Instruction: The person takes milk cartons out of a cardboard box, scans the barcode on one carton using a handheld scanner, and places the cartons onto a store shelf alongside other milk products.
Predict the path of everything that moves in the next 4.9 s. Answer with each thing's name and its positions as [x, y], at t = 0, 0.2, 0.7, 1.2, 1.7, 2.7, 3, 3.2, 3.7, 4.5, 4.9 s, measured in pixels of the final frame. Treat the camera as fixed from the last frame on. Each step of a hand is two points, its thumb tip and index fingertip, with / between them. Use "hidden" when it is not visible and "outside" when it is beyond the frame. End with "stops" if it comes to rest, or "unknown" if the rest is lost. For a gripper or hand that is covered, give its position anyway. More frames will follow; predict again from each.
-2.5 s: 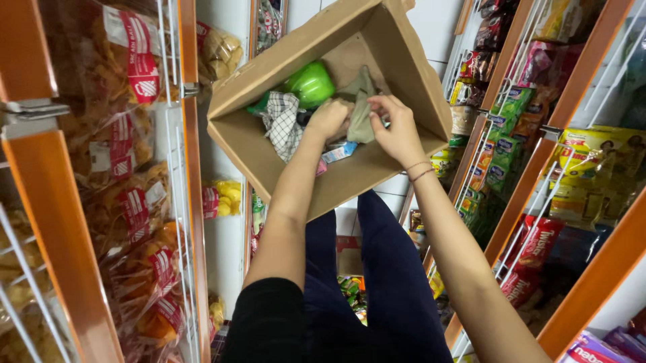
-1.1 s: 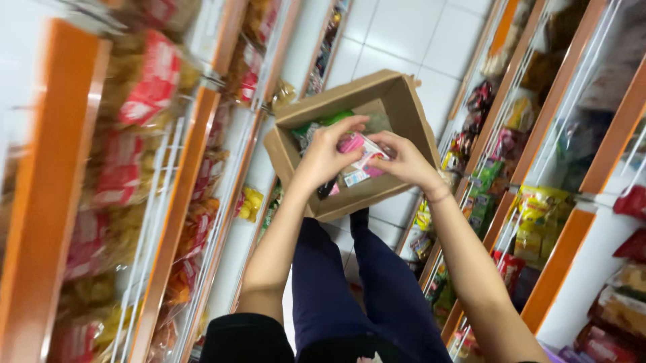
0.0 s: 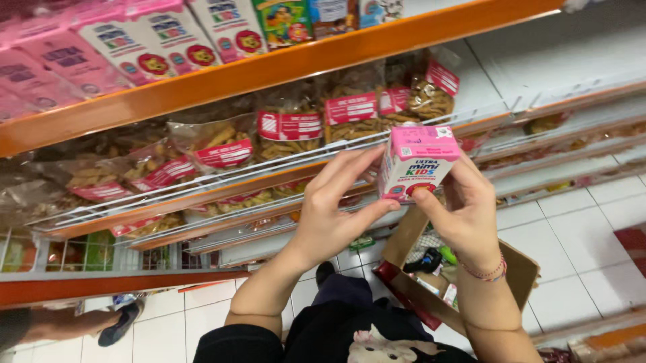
pink Ultra Mimi Kids milk carton: [417, 164] [348, 134] [194, 90] [115, 49] [106, 29] [108, 29] [112, 29] [114, 34] [114, 34] hidden hidden
left hand: [396, 207]/[381, 147] [336, 187]/[308, 123] [200, 145]/[139, 84] [150, 96]/[87, 40] [146, 71]/[74, 12] [118, 67]/[78, 21] [122, 68]/[86, 22] [134, 79]/[97, 36] [313, 163]/[312, 135] [464, 255]/[473, 247] [443, 289]/[450, 290]
right hand: [412, 190]/[423, 147] [353, 168]/[384, 93] [229, 129]/[229, 56] [163, 86]/[136, 22] [158, 74]/outside [157, 53]/[139, 16] [155, 55]/[133, 18] [165, 58]/[137, 19] [340, 130]/[354, 114] [521, 276]/[525, 270] [482, 286]/[485, 280]

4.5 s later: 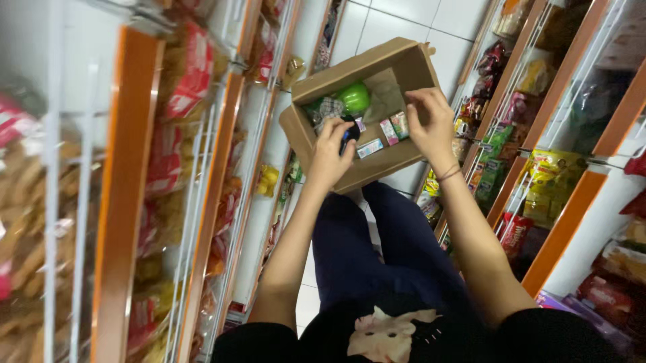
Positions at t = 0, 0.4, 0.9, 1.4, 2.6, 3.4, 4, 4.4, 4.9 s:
pink Ultra Mimi Kids milk carton: [389, 132] [389, 132] [395, 126] [418, 106] [446, 111] [572, 168] [487, 239] [443, 99] [453, 90]
olive green cloth: [384, 96] [384, 96] [384, 96] [387, 97] [425, 117] [456, 209] [384, 178] [365, 101] [321, 74]
left hand: [353, 142]/[351, 125] [379, 133]/[385, 126] [383, 127]/[386, 122] [384, 116]/[390, 122] [438, 148]/[425, 89] [469, 236]/[498, 206] [416, 212]/[409, 159] [397, 134]/[384, 31] [306, 87]/[324, 15]
right hand: [411, 106]/[408, 96] [398, 112]/[395, 103] [407, 109]/[404, 99] [413, 114]/[409, 102] [446, 120]/[421, 110] [555, 99]/[473, 70] [392, 176]/[388, 105] [399, 102]/[403, 41] [457, 76]/[437, 17]

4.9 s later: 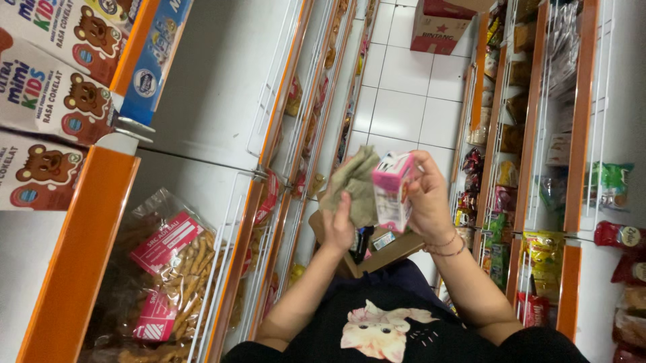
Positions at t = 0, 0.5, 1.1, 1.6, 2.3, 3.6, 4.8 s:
pink Ultra Mimi Kids milk carton: [394, 192] [389, 189] [432, 175] [439, 176] [467, 188] [405, 222] [432, 208]
olive green cloth: [353, 187] [361, 185] [358, 213] [418, 202] [398, 224] [387, 220] [387, 220]
white checkered cloth: [347, 220] [347, 220] [347, 220] [347, 220] [347, 220] [355, 207] [406, 236]
left hand: [348, 193]/[353, 163] [374, 200]/[371, 157] [366, 210]/[370, 188] [428, 236]/[445, 202] [391, 216]/[396, 202] [360, 218]/[346, 213] [405, 244]/[390, 222]
right hand: [415, 184]/[403, 160] [376, 216]/[378, 176] [437, 188]/[422, 143] [448, 197]/[414, 174] [435, 195]/[483, 179] [402, 223]/[407, 206] [456, 196]/[414, 194]

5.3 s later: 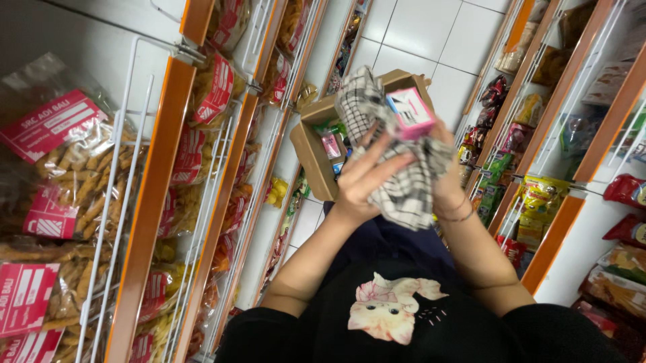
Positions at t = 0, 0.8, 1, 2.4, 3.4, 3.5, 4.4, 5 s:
pink Ultra Mimi Kids milk carton: [410, 114] [385, 162] [384, 160] [421, 134] [428, 106] [429, 105] [414, 128] [358, 154]
white checkered cloth: [392, 161] [366, 116] [353, 110] [335, 139] [335, 139] [335, 139] [335, 139] hidden
black handheld barcode scanner: hidden hidden [345, 156] [364, 143] [385, 175] [382, 174] [340, 161] hidden
left hand: [414, 181]/[407, 149] [368, 139]/[356, 114] [357, 106]/[348, 99] [369, 150]/[370, 148] [394, 208]/[381, 166] [389, 202]/[376, 163] [378, 140]/[378, 133] [342, 193]/[323, 155]
right hand: [417, 132]/[408, 103] [397, 137]/[375, 133] [395, 142]/[373, 140] [438, 127]/[416, 111] [458, 89]/[427, 69] [459, 89]/[428, 69] [412, 133]/[425, 107] [365, 179]/[370, 119]

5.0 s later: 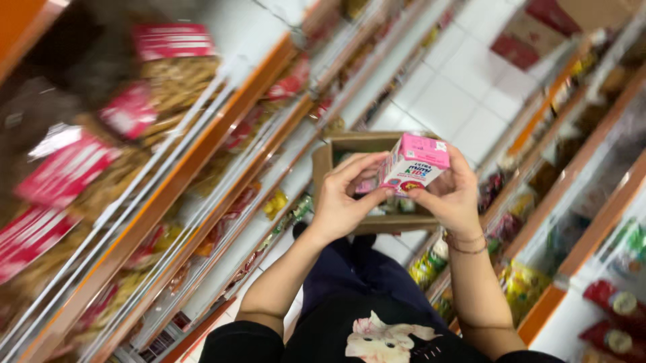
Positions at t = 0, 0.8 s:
pink Ultra Mimi Kids milk carton: [414, 165] [45, 303]
left hand: [391, 194]/[387, 154] outside
right hand: [409, 191]/[430, 142] [119, 301]/[85, 216]

